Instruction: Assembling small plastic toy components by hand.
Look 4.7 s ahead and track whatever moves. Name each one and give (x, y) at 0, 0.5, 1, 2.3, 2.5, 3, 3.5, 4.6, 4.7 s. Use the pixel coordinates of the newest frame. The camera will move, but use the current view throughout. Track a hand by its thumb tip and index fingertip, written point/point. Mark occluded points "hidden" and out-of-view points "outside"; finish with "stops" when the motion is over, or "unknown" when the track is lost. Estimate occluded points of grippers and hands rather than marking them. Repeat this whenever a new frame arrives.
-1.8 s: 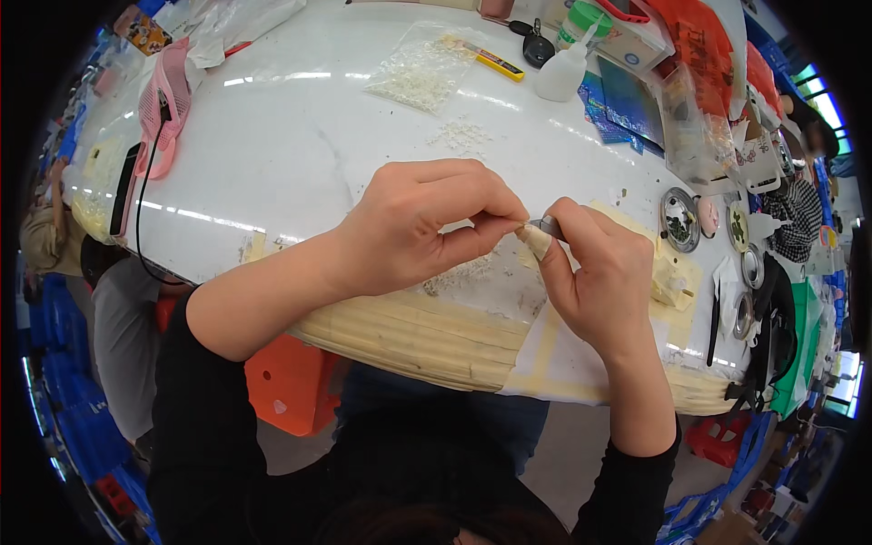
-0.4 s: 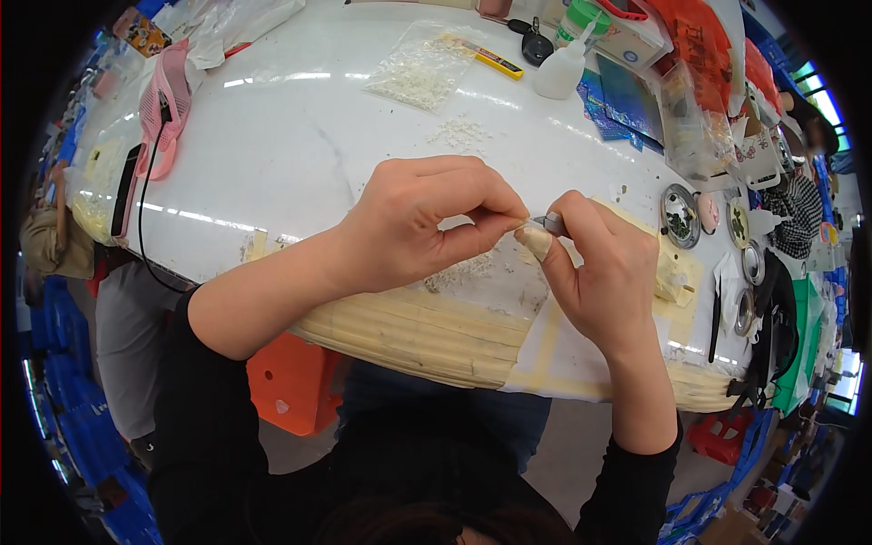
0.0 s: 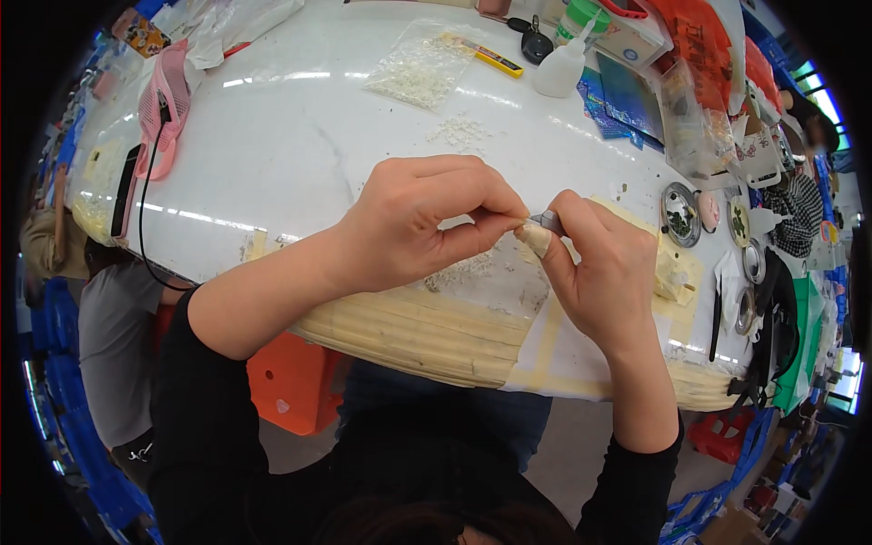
grey metal craft knife: (549, 219) (549, 221) (547, 225) (598, 243) (596, 246) (585, 250) (592, 233) (552, 211) (550, 215)
left hand: (497, 223)/(513, 213) (495, 220)/(514, 212) (495, 222)/(514, 214) (516, 210)/(516, 226) (513, 205)/(511, 222) (510, 201)/(505, 223) (510, 216)/(516, 214) (496, 214)/(513, 202) (495, 216)/(511, 206)
right hand: (531, 231)/(559, 230) (531, 232)/(558, 233) (530, 237)/(556, 236) (565, 241)/(537, 211) (560, 240)/(539, 209) (535, 240)/(533, 224) (537, 228)/(545, 210) (519, 231)/(552, 213) (526, 228)/(557, 221)

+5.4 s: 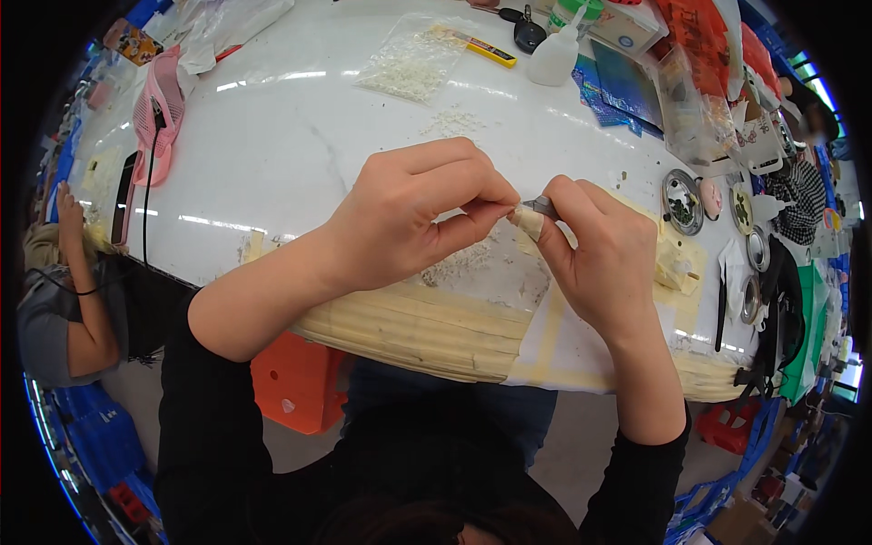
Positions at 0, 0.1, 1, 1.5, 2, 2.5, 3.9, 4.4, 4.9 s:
grey metal craft knife: (544, 206) (542, 207) (541, 206) (542, 210) (547, 207) (559, 196) (563, 231) (578, 241) (580, 229)
left hand: (489, 208)/(507, 199) (490, 210)/(509, 200) (487, 209)/(504, 200) (505, 199)/(505, 204) (478, 156)/(471, 156) (489, 234)/(493, 225) (504, 185)/(507, 196) (504, 192)/(516, 194) (507, 204)/(508, 205)
right hand: (526, 216)/(554, 217) (528, 217)/(555, 218) (542, 221)/(559, 215) (530, 222)/(555, 221) (529, 218)/(561, 219) (542, 205)/(570, 209) (541, 222)/(532, 199) (552, 213)/(540, 194) (541, 221)/(535, 199)

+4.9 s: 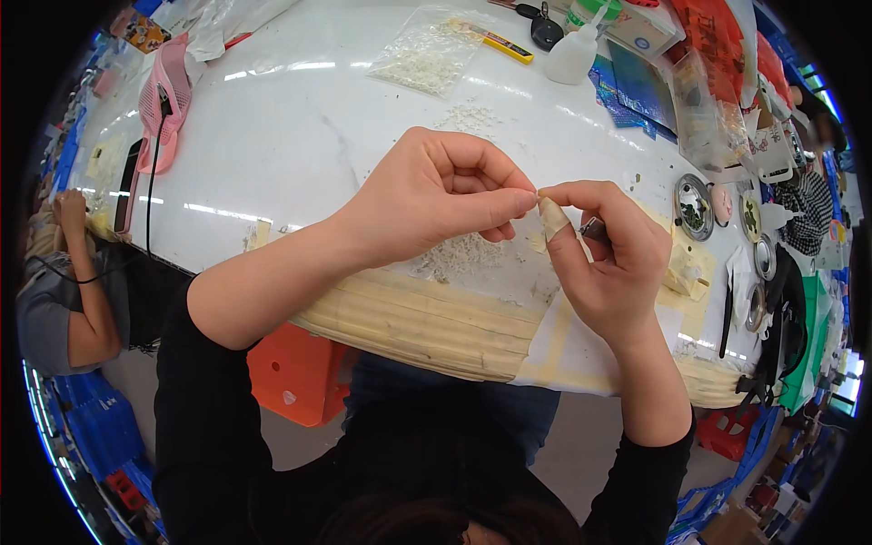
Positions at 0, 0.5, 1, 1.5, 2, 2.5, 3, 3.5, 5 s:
grey metal craft knife: (595, 230) (561, 193) (558, 201) (556, 202) (557, 204) (551, 209) (589, 215) (586, 236) (597, 251)
tiny white plastic part: (538, 195) (531, 186) (531, 198) (530, 200) (528, 201) (527, 206) (524, 175) (529, 184) (522, 218)
left hand: (523, 202)/(523, 203) (511, 198)/(517, 189) (502, 199)/(524, 192) (499, 197)/(521, 190) (496, 199)/(517, 193) (495, 201)/(517, 194) (511, 175)/(514, 184) (517, 187)/(527, 194) (523, 234)/(504, 237)
right hand: (556, 221)/(551, 198) (535, 220)/(565, 204) (545, 212)/(571, 211) (542, 214)/(569, 209) (561, 216)/(573, 211) (558, 223)/(571, 215) (560, 214)/(550, 181) (564, 225)/(534, 176) (561, 242)/(534, 218)

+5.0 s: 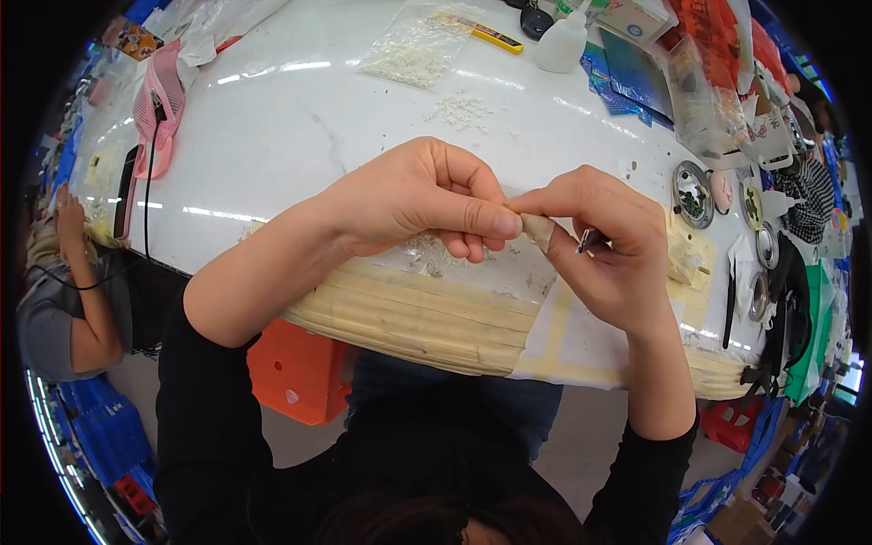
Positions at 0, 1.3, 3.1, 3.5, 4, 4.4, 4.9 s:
grey metal craft knife: (593, 240) (578, 219) (551, 197) stops
tiny white plastic part: (514, 208) (522, 182) hidden (522, 198) stops
left hand: (515, 225)/(496, 228) (499, 193)/(508, 182) unknown
right hand: (556, 232)/(526, 208) (544, 207)/(540, 186) (550, 211)/(568, 205) (539, 208)/(565, 208) (541, 210)/(566, 209) (549, 212)/(572, 203) (551, 213)/(570, 206)

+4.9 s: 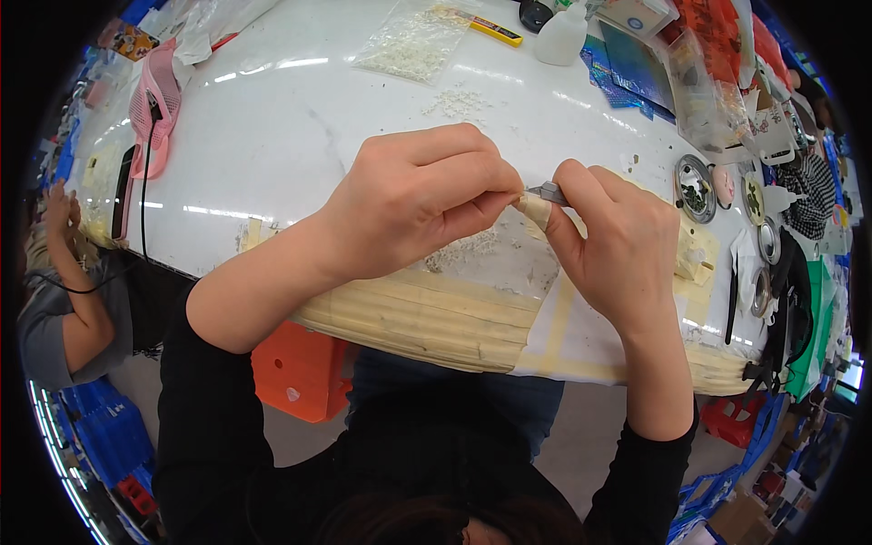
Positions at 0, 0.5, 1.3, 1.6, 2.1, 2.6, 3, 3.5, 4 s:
grey metal craft knife: (550, 191) (550, 195) (553, 191) (553, 195) (587, 175) (585, 178) (578, 213) (591, 210) (631, 175)
right hand: (551, 206)/(572, 199) (538, 206)/(566, 204) (539, 203)/(568, 197) (538, 207)/(563, 207) (546, 192)/(586, 198) (549, 189)/(586, 196) (538, 216)/(536, 191) (548, 211)/(548, 188) (581, 174)/(589, 167)

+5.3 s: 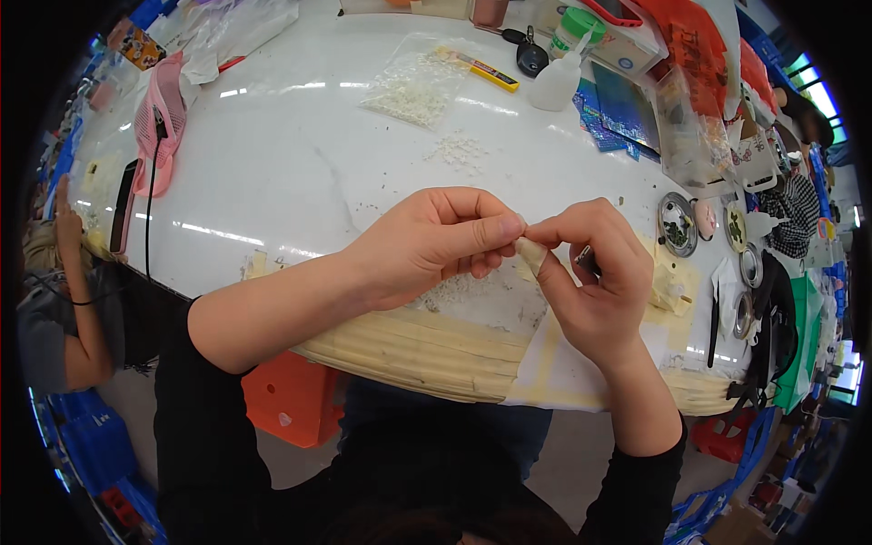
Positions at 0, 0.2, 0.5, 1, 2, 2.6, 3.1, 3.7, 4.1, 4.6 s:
grey metal craft knife: (587, 259) (588, 258) (588, 259) (578, 263) (583, 246) (577, 265) (585, 258) (586, 257) (572, 264) (557, 223)
tiny white plastic part: (525, 232) (524, 227) (525, 226) (521, 216) (523, 222) (522, 227) (525, 214) (512, 201) (514, 202) (521, 218)
left hand: (508, 216)/(512, 237) (508, 220)/(517, 234) (508, 235)/(518, 226) (505, 227)/(506, 221) (508, 225)/(517, 228) (504, 230)/(511, 234) (496, 239)/(517, 215) (491, 218)/(502, 202) (495, 215)/(500, 204) (495, 234)/(510, 217)
right hand: (548, 255)/(539, 234) (550, 253)/(541, 233) (557, 251)/(539, 225) (557, 255)/(529, 209) (556, 248)/(538, 214) (545, 257)/(535, 227) (539, 249)/(538, 220) (543, 254)/(527, 196) (544, 261)/(516, 199) (518, 250)/(549, 232)

